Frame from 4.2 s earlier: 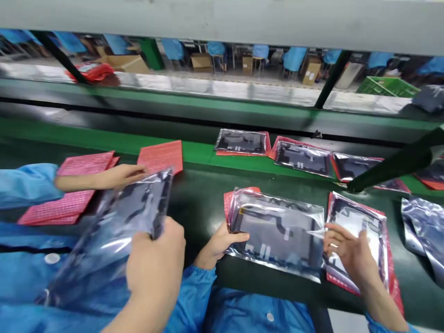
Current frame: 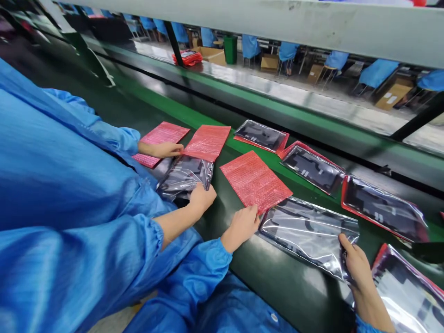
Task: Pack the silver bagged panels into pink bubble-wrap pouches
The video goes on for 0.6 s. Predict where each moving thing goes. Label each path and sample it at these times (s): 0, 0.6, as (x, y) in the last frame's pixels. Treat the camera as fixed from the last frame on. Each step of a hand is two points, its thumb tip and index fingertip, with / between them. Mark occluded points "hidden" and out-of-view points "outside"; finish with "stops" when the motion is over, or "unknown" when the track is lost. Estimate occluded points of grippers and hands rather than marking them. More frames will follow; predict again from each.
left hand: (255, 216)/(255, 215) (256, 227)/(259, 230)

